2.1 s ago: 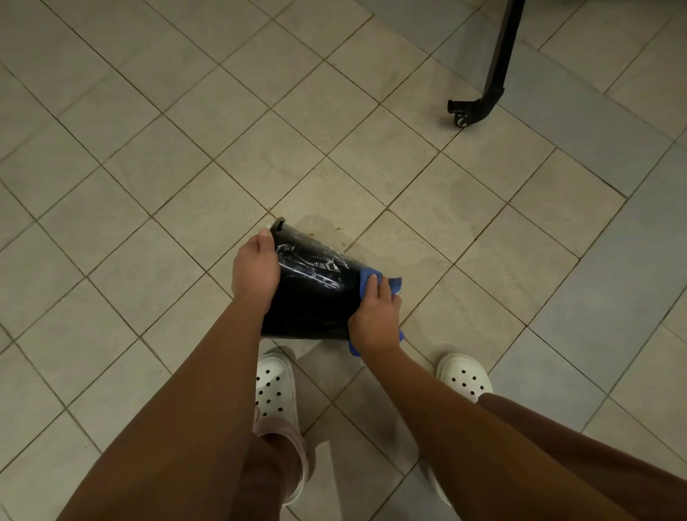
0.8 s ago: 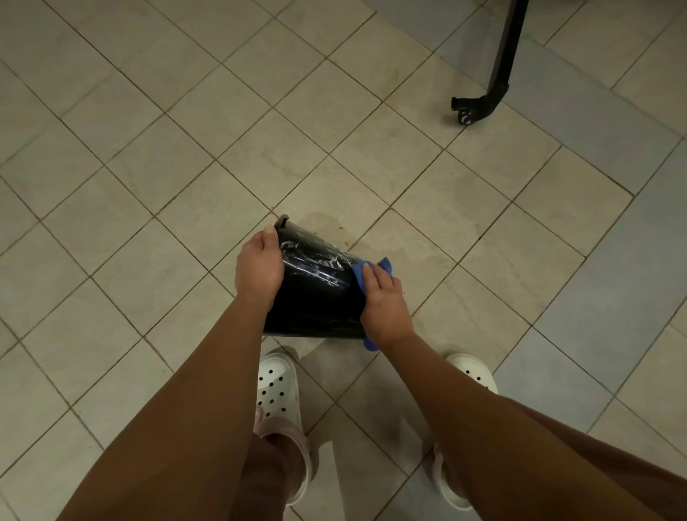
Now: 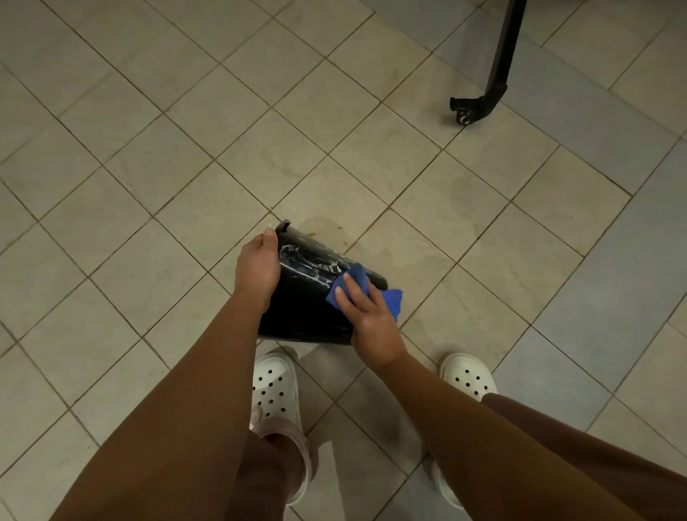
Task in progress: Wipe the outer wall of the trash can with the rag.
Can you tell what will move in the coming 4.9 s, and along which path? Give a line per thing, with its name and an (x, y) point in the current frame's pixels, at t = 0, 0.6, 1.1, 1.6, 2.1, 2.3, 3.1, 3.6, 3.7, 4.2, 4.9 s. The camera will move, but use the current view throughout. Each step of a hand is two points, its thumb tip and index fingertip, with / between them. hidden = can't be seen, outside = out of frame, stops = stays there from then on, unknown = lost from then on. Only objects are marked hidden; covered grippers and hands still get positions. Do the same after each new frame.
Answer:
black plastic trash can: (319, 292) (324, 288) (325, 289) (328, 289) (331, 290) (328, 292) (335, 293) (337, 291) (334, 283) (343, 287) (342, 290)
blue rag: (365, 298) (365, 294) (367, 294) (372, 293) (371, 290) (358, 303) (354, 286) (350, 287) (347, 280) (360, 283) (355, 272)
left hand: (268, 226)/(286, 243) (275, 221)/(293, 234) (276, 223)/(294, 237) (281, 226)/(298, 237) (286, 225)/(307, 238) (281, 228)/(304, 241) (290, 233)/(315, 250) (292, 233)/(319, 250) (287, 228)/(314, 243) (300, 233)/(322, 246) (303, 236)/(325, 242)
right hand: (357, 330)/(341, 293) (349, 319)/(334, 279) (349, 325)/(339, 278) (351, 325)/(346, 276) (344, 298)/(346, 251) (328, 329)/(318, 281) (324, 300)/(307, 259) (310, 304)/(294, 258) (308, 293)/(292, 247) (332, 289)/(328, 242) (330, 276)/(318, 232)

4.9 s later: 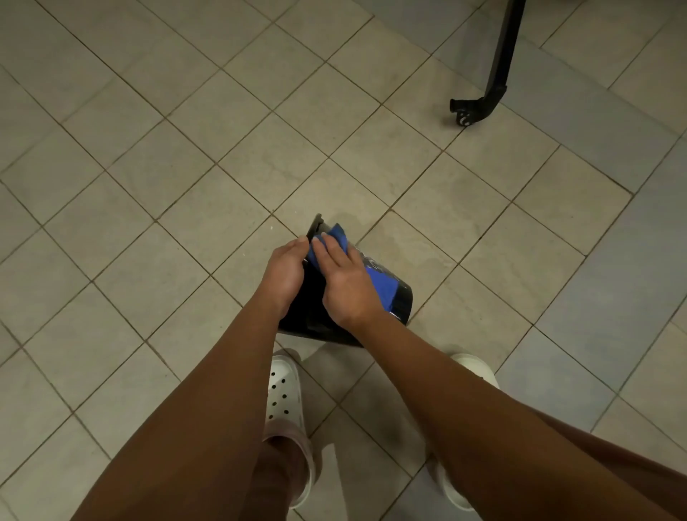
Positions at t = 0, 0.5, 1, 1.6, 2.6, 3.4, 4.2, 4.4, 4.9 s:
black plastic trash can: (345, 292) (334, 293) (329, 290) (326, 291) (323, 288) (322, 280) stops
blue rag: (357, 274) (348, 290) (354, 295) (377, 296) (377, 299) (378, 298) (385, 307) (381, 304) (376, 300)
left hand: (305, 238)/(327, 244) (292, 223)/(317, 255) (285, 232)/(305, 252) (274, 237)/(293, 257) (271, 233)/(289, 252) (272, 230)/(290, 250) (284, 223)/(301, 245) (283, 236)/(296, 248) (276, 235)/(288, 250)
right hand: (333, 278)/(320, 235) (329, 306)/(310, 270) (342, 316)/(321, 277) (361, 311)/(360, 266) (367, 300)/(378, 257) (358, 307)/(375, 266) (385, 304)/(388, 275) (373, 334)/(374, 285) (366, 332)/(362, 289)

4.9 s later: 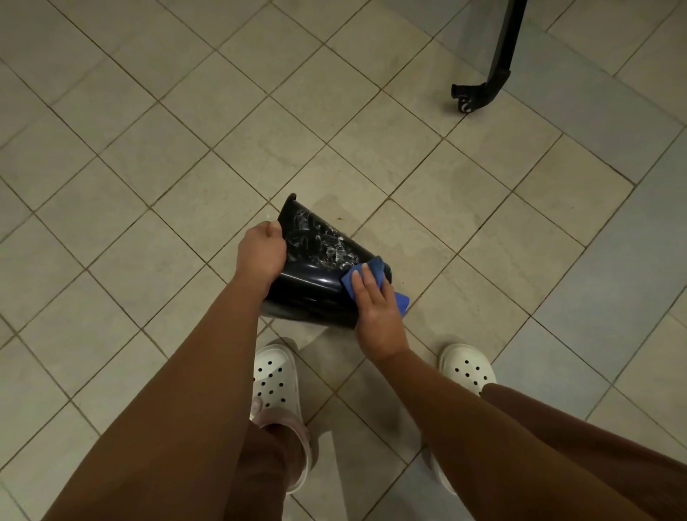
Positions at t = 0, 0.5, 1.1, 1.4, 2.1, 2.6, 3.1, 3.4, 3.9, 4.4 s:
blue rag: (374, 289) (374, 291) (372, 290) (382, 294) (377, 293) (370, 290) (369, 291) (355, 284) (350, 290) (348, 294)
left hand: (271, 222)/(284, 238) (270, 222)/(283, 238) (274, 222)/(285, 239) (280, 220)/(291, 237) (279, 224)/(291, 240) (279, 226)/(290, 245) (281, 229)/(293, 245) (283, 229)/(295, 245) (283, 230)/(295, 246) (282, 235)/(297, 246)
right hand: (363, 321)/(359, 278) (365, 325)/(362, 281) (359, 323)/(356, 276) (369, 294)/(379, 251) (364, 312)/(372, 267) (352, 311)/(353, 261) (350, 305)/(350, 257) (337, 304)/(321, 261) (327, 310)/(312, 265) (322, 312)/(312, 273)

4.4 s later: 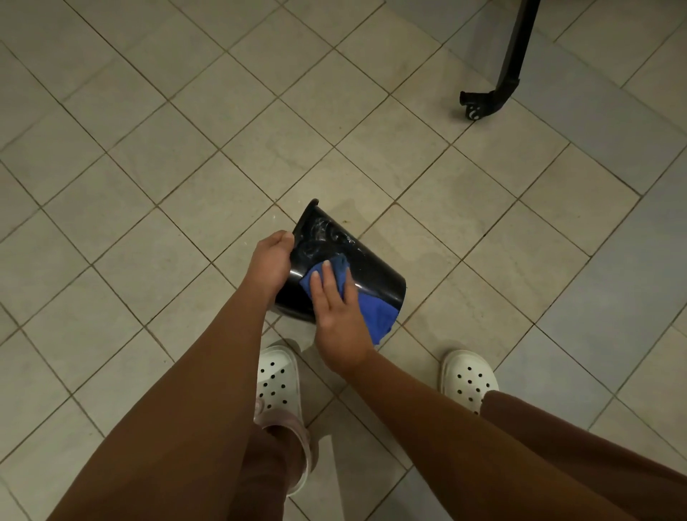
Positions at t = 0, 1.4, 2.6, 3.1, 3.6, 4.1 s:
blue rag: (353, 298) (349, 274) stops
left hand: (290, 237)/(304, 248) (294, 220)/(317, 249) (296, 234)/(307, 249) (294, 239)/(310, 247) (292, 237)/(306, 246) (297, 240)/(313, 244)
right hand: (327, 315)/(318, 275) (322, 291)/(313, 242) (336, 292)/(324, 246) (328, 280)/(319, 233) (324, 289)/(316, 240) (328, 280)/(321, 233)

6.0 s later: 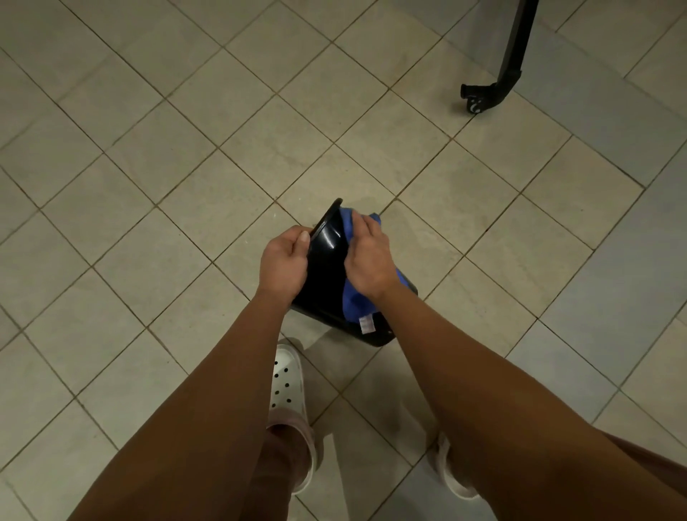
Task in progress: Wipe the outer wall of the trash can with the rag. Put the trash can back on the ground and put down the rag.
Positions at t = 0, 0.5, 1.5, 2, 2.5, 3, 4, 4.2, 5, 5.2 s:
black plastic trash can: (348, 279) (348, 281) (346, 283) (339, 283) (332, 270) (325, 229) (315, 219) (308, 221) (301, 232) (301, 232)
blue rag: (367, 271) (366, 274) (384, 296) (390, 303) (378, 314) (393, 303) (401, 291) (399, 289) (407, 262) (423, 252)
left hand: (302, 235)/(320, 238) (298, 234)/(312, 242) (299, 236)/(313, 244) (289, 235)/(305, 245) (281, 223)/(297, 235) (317, 192)/(320, 189) (338, 277)/(339, 257) (332, 284)/(334, 267) (359, 253)/(349, 248) (414, 225)/(408, 232)
right hand: (352, 245)/(357, 208) (346, 262)/(351, 222) (368, 274)/(375, 243) (389, 280)/(387, 254) (395, 286)/(403, 271) (406, 277)/(410, 255) (418, 270)/(419, 244) (418, 266)/(420, 240) (414, 252)/(424, 220) (421, 231)/(441, 208)

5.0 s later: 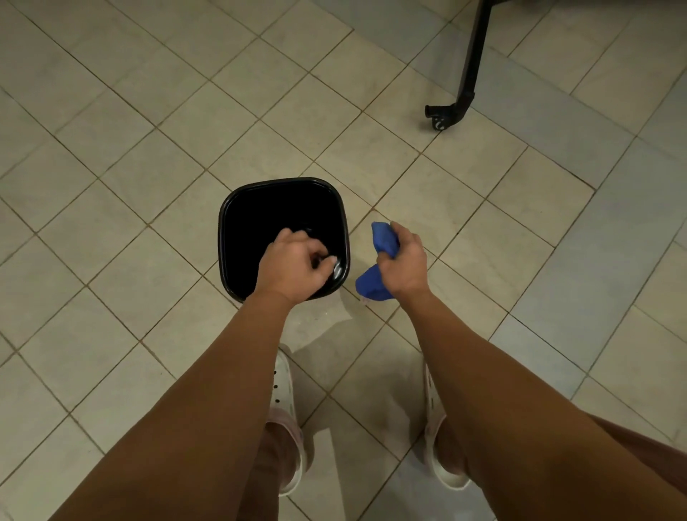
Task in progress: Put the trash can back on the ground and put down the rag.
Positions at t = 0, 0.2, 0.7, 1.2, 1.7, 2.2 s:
blue rag: (379, 262) (391, 252) (406, 257) (398, 279) (389, 253) (376, 282)
left hand: (333, 255)/(325, 252) (379, 227)/(375, 234) (411, 228)/(406, 252) (393, 260)/(391, 256) (389, 270)/(380, 238) (363, 304)/(359, 276)
right hand: (384, 253)/(391, 224) (387, 233)/(405, 213) (421, 221)/(446, 202) (410, 265)/(406, 271) (407, 272)/(402, 240) (396, 301)/(386, 283)

